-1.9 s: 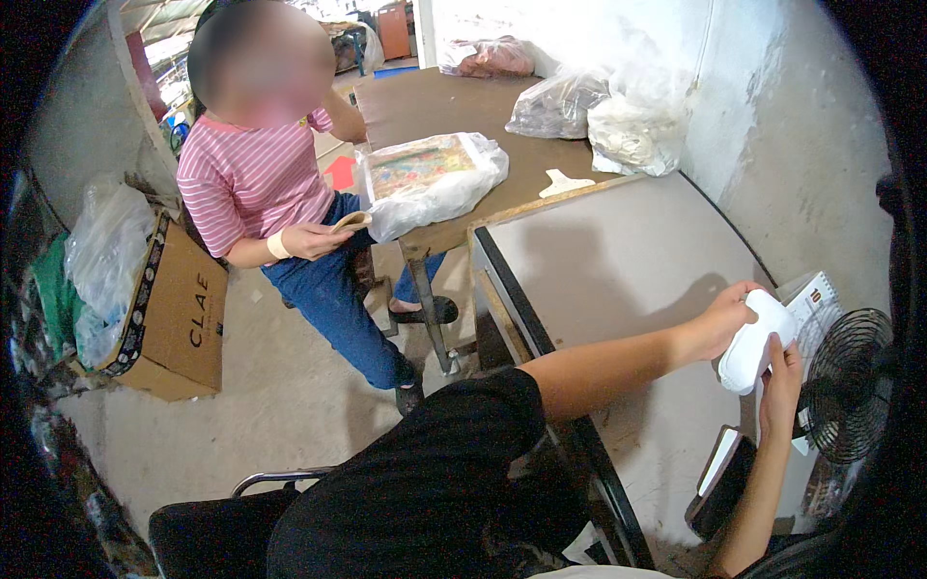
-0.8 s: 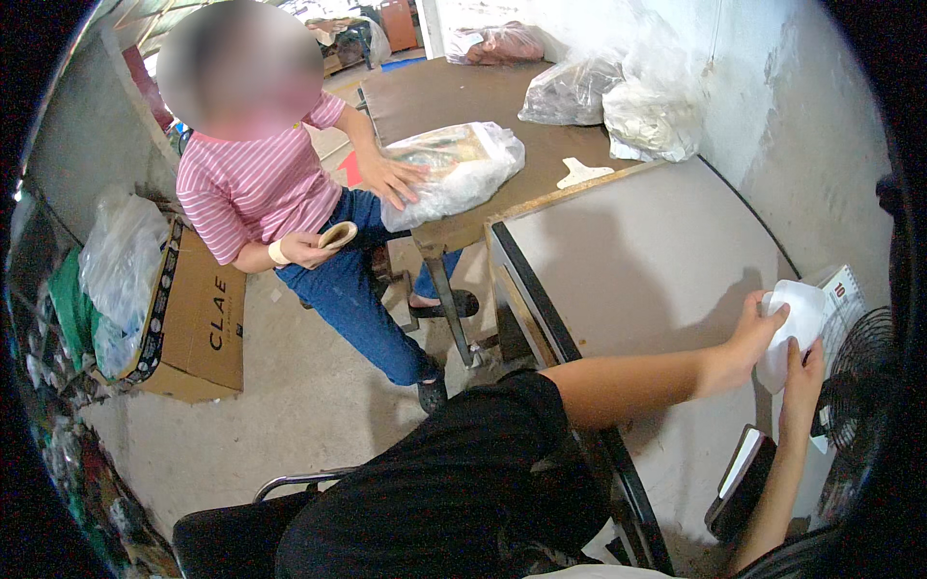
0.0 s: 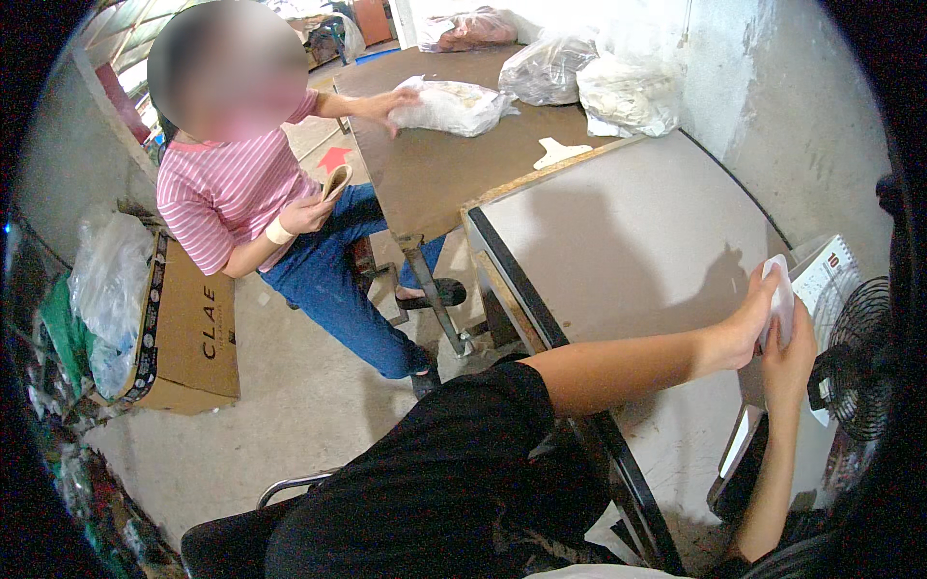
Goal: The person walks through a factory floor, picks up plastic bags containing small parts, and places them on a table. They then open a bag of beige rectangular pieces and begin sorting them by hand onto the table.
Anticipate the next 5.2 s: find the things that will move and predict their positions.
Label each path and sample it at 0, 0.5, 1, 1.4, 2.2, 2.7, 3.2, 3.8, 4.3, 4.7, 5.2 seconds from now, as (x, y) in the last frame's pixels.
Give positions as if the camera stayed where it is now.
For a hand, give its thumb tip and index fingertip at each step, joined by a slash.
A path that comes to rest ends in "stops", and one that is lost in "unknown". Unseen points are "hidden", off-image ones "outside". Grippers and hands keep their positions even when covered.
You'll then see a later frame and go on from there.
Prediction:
white paper sheet: (778, 300) (746, 295) (780, 292) (763, 306) (760, 297) (757, 300) (751, 298) (778, 301) (802, 456) outside hidden
left hand: (767, 261)/(771, 267) (737, 237)/(749, 250) (759, 251)/(781, 269) (767, 279)/(773, 253) (752, 278)/(765, 237) (756, 280)/(762, 250) (752, 290)/(761, 271) (770, 272)/(777, 256) (788, 343)/(799, 336) (778, 324)/(782, 322) (670, 355)/(698, 346)
right hand: (778, 320)/(789, 292) (756, 340)/(763, 298) (802, 310)/(800, 299) (789, 316)/(793, 305) (781, 321)/(784, 302) (762, 320)/(777, 305) (757, 324)/(769, 318) (801, 314)/(809, 300) (816, 480)/(822, 468) outside outside

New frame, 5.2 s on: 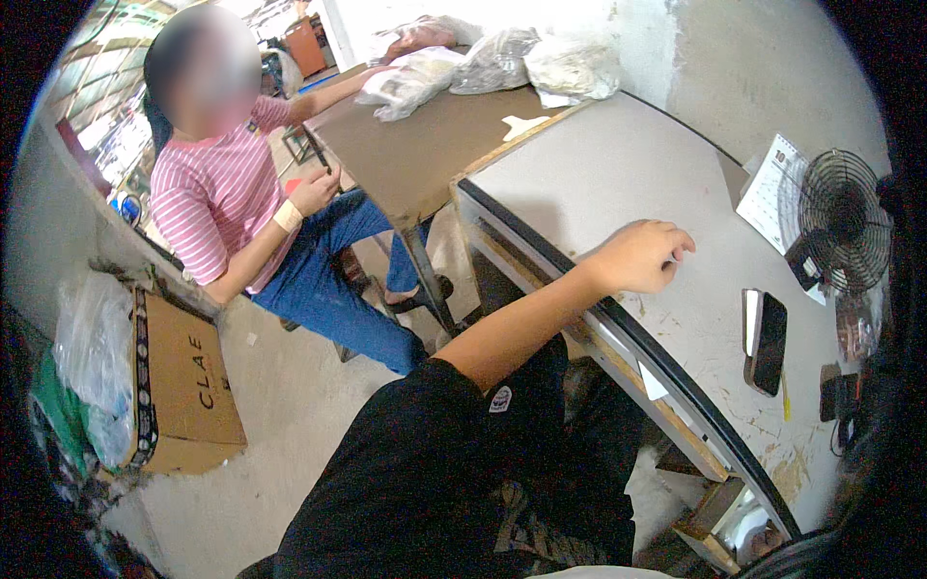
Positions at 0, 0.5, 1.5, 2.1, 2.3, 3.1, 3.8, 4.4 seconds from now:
clear bag of beige pieces: (410, 81) (410, 81) (410, 81) (410, 81) (410, 81) (411, 88) (425, 128) (429, 135)
left hand: (665, 265)/(685, 251) (665, 268)/(682, 257) (562, 235)/(572, 201) (495, 194)/(504, 155) (488, 156)/(491, 125) (409, 124)/(402, 125) (378, 169)/(378, 173) (396, 205)/(390, 211)
right hand: (762, 535)/(765, 527) (772, 528)/(774, 521) (749, 530)/(750, 524) (832, 475)/(839, 463) (733, 357)/(729, 354) (657, 309)/(664, 289) (642, 312)/(652, 296) (766, 366)/(795, 354)

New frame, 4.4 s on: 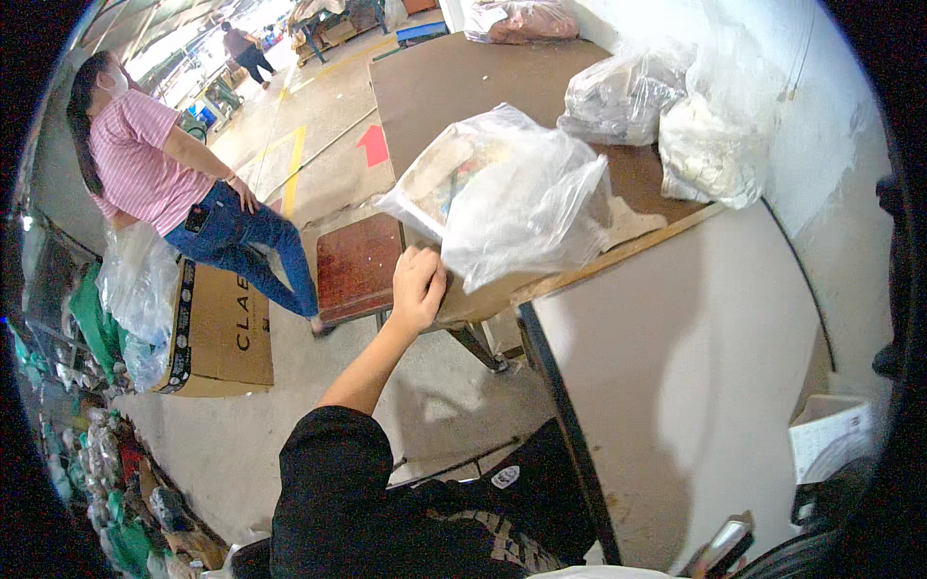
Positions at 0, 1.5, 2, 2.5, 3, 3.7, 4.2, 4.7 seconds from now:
left hand: (445, 271)/(436, 275) (255, 392)/(261, 406) (221, 252)/(230, 264) (234, 176)/(240, 183) (240, 138)/(246, 143) (220, 128)/(221, 134) (197, 143)/(200, 146) (178, 162)/(181, 162)
right hand: (726, 539)/(755, 541) (237, 210)/(251, 214) (243, 165)/(250, 173) (332, 119)/(334, 122) (282, 88)/(285, 91) (268, 91)/(269, 92) (205, 120)/(207, 122) (212, 126)/(214, 126)

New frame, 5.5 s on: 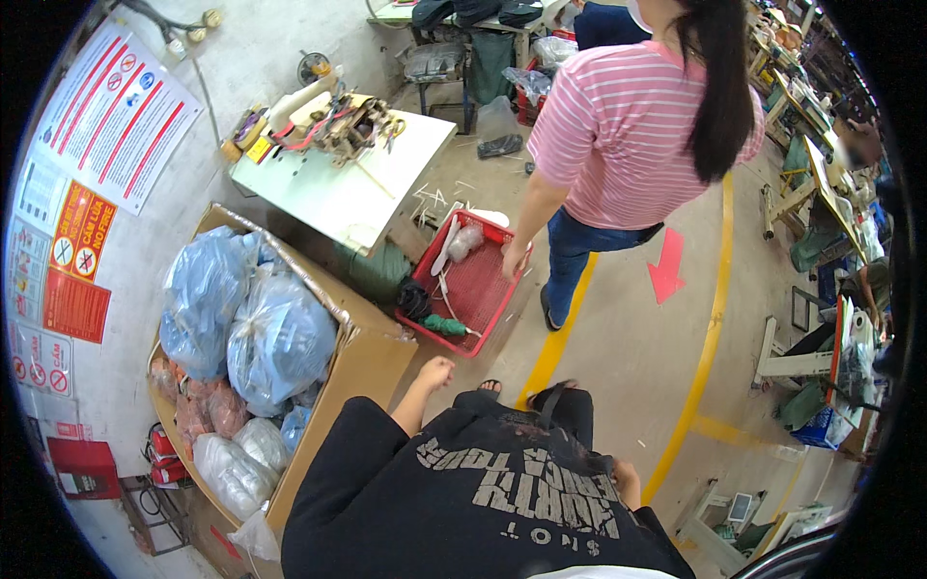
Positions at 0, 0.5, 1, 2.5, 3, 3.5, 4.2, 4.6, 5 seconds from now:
left hand: (448, 365)/(452, 367) (544, 307)/(547, 307) (594, 228)/(591, 229) (677, 158)/(675, 160) (689, 137)/(690, 141) (708, 84)/(706, 87) (696, 67)/(695, 70) (686, 35)/(685, 37) (705, 36)/(702, 37)
right hand: (611, 460)/(606, 462) (707, 343)/(701, 347) (717, 288)/(712, 293) (754, 241)/(750, 247) (759, 172)/(756, 176) (758, 151)/(756, 155) (739, 79)/(737, 83) (735, 73)/(734, 76) (732, 60)/(733, 64)

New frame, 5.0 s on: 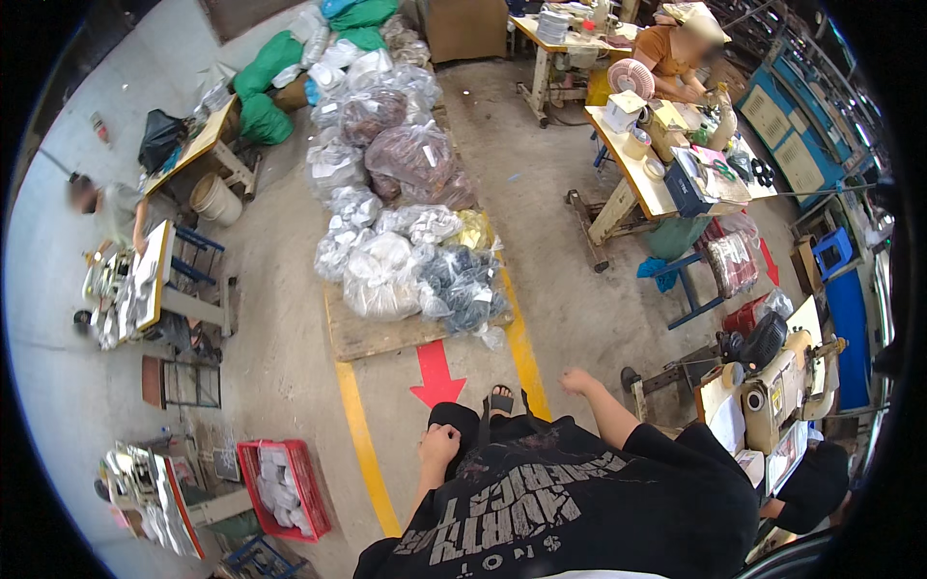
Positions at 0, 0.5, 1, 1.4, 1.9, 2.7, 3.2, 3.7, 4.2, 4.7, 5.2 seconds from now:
knotted clear bag of black parts: (456, 294) (456, 294) (447, 296) (447, 289) (441, 332) (427, 320) (422, 328) (415, 331) (414, 332) (411, 338) (416, 328)
bag of black parts with large white label: (482, 305) (482, 305) (476, 320) (481, 298) (475, 313) (474, 321) (454, 328) (442, 344) (439, 349) (445, 350) (453, 336)
small knotted bag of grey parts: hidden (422, 260) (422, 260) (422, 260) (422, 260) (422, 260) (422, 260) (428, 273) (458, 289) (445, 295) (457, 294)
left hand: (455, 434)/(449, 433) (405, 381)/(407, 385) (425, 310)/(421, 324) (427, 306)/(448, 312) (448, 357)/(460, 359) (428, 348)/(442, 344) (430, 354)/(444, 347) (419, 359)/(431, 357) (416, 362)/(428, 359) (425, 351)/(434, 364) (436, 323)/(444, 322)
right hand: (559, 382)/(561, 384) (498, 339)/(505, 338) (476, 303)/(477, 294) (482, 297)/(478, 298) (454, 353)/(454, 355) (455, 341)/(456, 353) (438, 343)/(448, 349) (434, 286)/(441, 285) (470, 287)/(475, 296) (452, 287)/(447, 264) (466, 293)/(469, 290)

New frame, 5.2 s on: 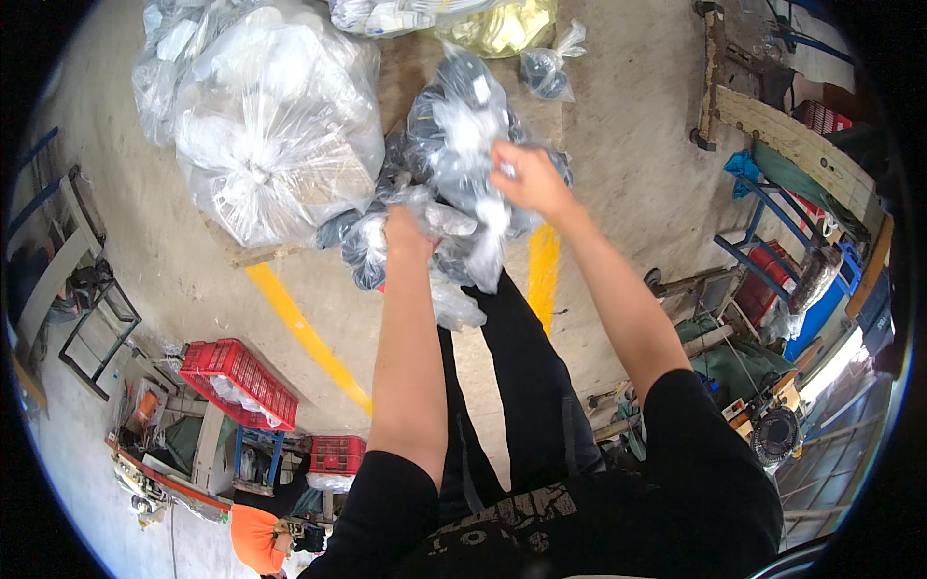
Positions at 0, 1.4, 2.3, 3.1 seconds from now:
knotted clear bag of black parts: (362, 243) (363, 242) (305, 294) (184, 570)
bag of black parts with large white label: (442, 239) (449, 244) (377, 316) (342, 498)
small knotted bag of grey parts: (471, 185) (556, 239) (496, 269) hidden
clear bag of dark parts: (461, 113) (533, 190) (481, 231) hidden
clear bag of dark parts with small stickers: (533, 181) (533, 181) (480, 149) hidden
tiny knotted bag of black parts: (545, 71) (545, 71) (539, 151) hidden
left hand: (402, 196)/(420, 187) (390, 219)/(402, 218) (325, 320)/(337, 303) (501, 501)/(477, 405)
right hand: (492, 176)/(499, 164) (555, 215)/(532, 167) (502, 220)/(498, 193) unknown

